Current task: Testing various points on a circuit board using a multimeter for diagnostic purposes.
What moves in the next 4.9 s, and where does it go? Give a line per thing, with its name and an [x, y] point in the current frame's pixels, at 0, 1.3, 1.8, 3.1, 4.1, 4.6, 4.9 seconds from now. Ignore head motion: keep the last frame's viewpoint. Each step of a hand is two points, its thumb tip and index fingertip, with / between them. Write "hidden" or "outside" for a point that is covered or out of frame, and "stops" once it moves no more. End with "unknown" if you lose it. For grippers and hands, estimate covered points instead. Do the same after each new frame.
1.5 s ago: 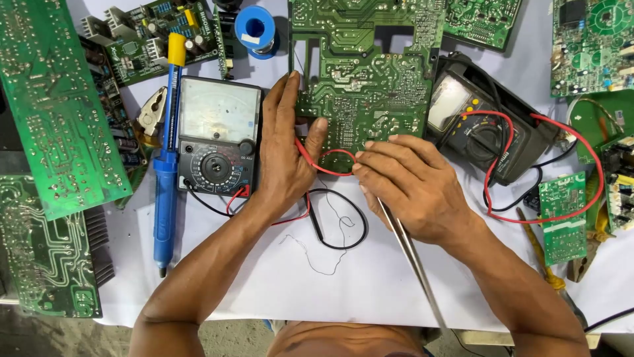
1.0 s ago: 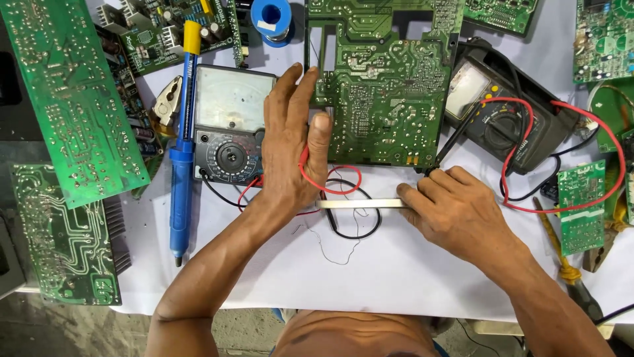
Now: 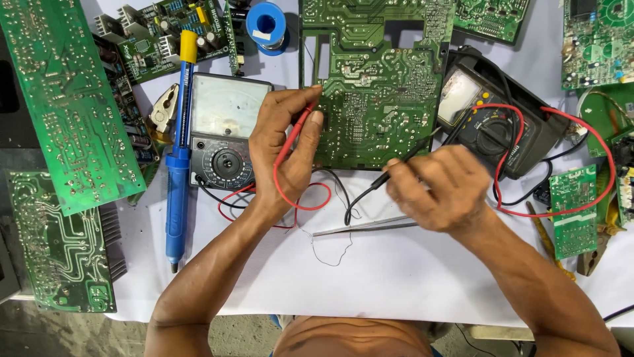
red multimeter probe: [296, 132] [332, 137] [332, 137] [333, 135] [325, 129] stops
black multimeter probe: [403, 161] [401, 135] [407, 135] [403, 142] [393, 137] stops
left hand: [315, 111]/[319, 86] [352, 126]/[355, 107] [354, 127]/[356, 108] [357, 123]/[358, 104] [347, 116]/[347, 96] [351, 116]/[353, 99] [351, 116]/[353, 99]
right hand: [393, 166]/[391, 165] [381, 127]/[379, 119] [385, 123]/[382, 117] [381, 125]/[382, 113] [377, 123]/[378, 110] stops

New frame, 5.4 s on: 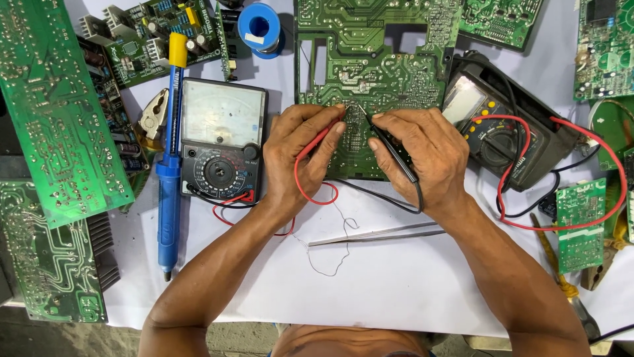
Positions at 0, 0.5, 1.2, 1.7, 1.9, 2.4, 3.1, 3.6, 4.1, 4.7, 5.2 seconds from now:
left hand: [342, 124]/[342, 106] [344, 127]/[344, 109] [334, 122]/[334, 106] [338, 122]/[338, 104] [334, 120]/[334, 102] [334, 118]/[335, 102] [333, 123]/[336, 110] [335, 123]/[338, 112] [339, 127]/[340, 113] [342, 127]/[343, 111] [343, 131]/[346, 119]

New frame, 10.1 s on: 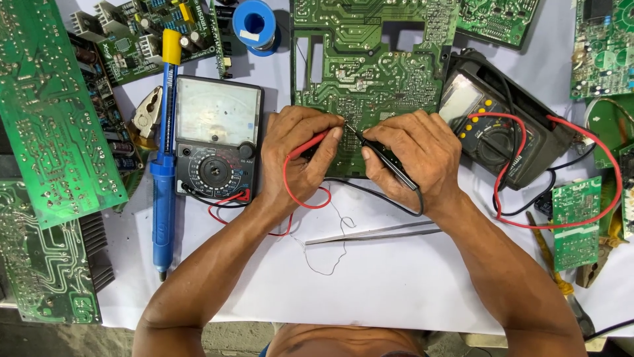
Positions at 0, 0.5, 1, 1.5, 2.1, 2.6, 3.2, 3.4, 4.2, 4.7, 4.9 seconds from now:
left hand: [340, 129]/[343, 121] [336, 130]/[340, 126] [338, 131]/[342, 129] [334, 130]/[338, 128] [333, 131]/[337, 133] [335, 132]/[338, 134] stops
right hand: [364, 143]/[367, 135] [365, 148]/[366, 142] [365, 148]/[365, 142] [363, 148]/[361, 142] [361, 151]/[360, 147] [361, 152]/[359, 144] [359, 153]/[357, 144] [358, 154]/[359, 145] [360, 155]/[363, 149] stops

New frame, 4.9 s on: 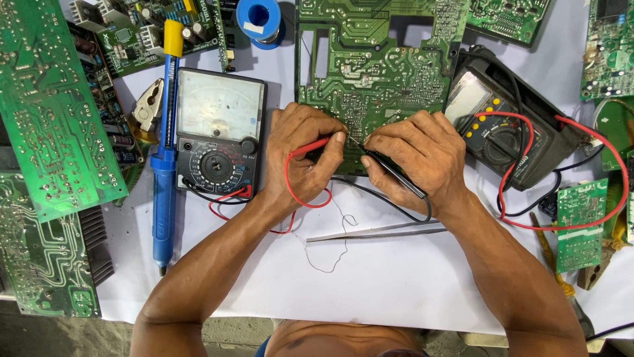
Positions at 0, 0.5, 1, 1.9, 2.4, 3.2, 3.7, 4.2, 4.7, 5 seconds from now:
red multimeter probe: [316, 145] [313, 144] [313, 146] [323, 145] [331, 139] [349, 124] [356, 123] [353, 119] stops
black multimeter probe: [394, 173] [391, 169] [392, 170] [400, 160] [406, 150] [428, 137] stops
left hand: [343, 132]/[346, 134] [341, 132]/[343, 134] [341, 132]/[343, 134] [352, 133]/[350, 123] [352, 124]/[352, 111] [376, 114]/[378, 97] [381, 114]/[385, 95] [380, 109]/[384, 88] [376, 107]/[378, 83] [380, 109]/[381, 83]
right hand: [366, 151]/[367, 147] [365, 150]/[365, 144] [362, 151]/[363, 146] [376, 132]/[380, 129] [384, 130]/[387, 122] [411, 114]/[414, 104] [409, 113]/[413, 103] [410, 117]/[416, 105] [412, 117]/[418, 106] [412, 112]/[419, 102]

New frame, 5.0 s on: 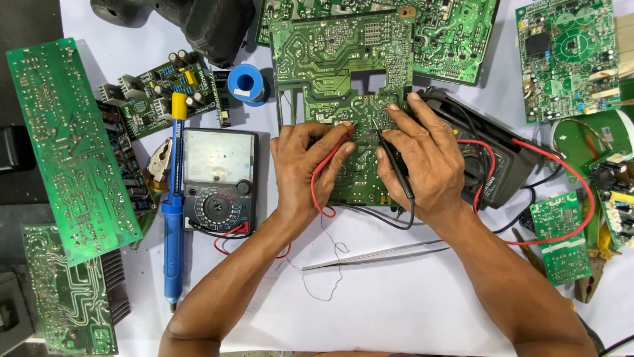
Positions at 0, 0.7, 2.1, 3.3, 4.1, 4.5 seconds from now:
red multimeter probe: [332, 153] [349, 157] [352, 153] [351, 157] stops
black multimeter probe: [396, 169] [404, 171] [409, 164] [414, 172] [416, 176] [420, 176]
left hand: [351, 146]/[349, 125] [371, 151]/[370, 128] [373, 146]/[373, 129] [374, 148]/[375, 132] stops
right hand: [379, 146]/[384, 138] [388, 147]/[396, 142] [391, 140]/[397, 135] [395, 147]/[400, 145] [396, 150]/[402, 149] [404, 148]/[408, 148]

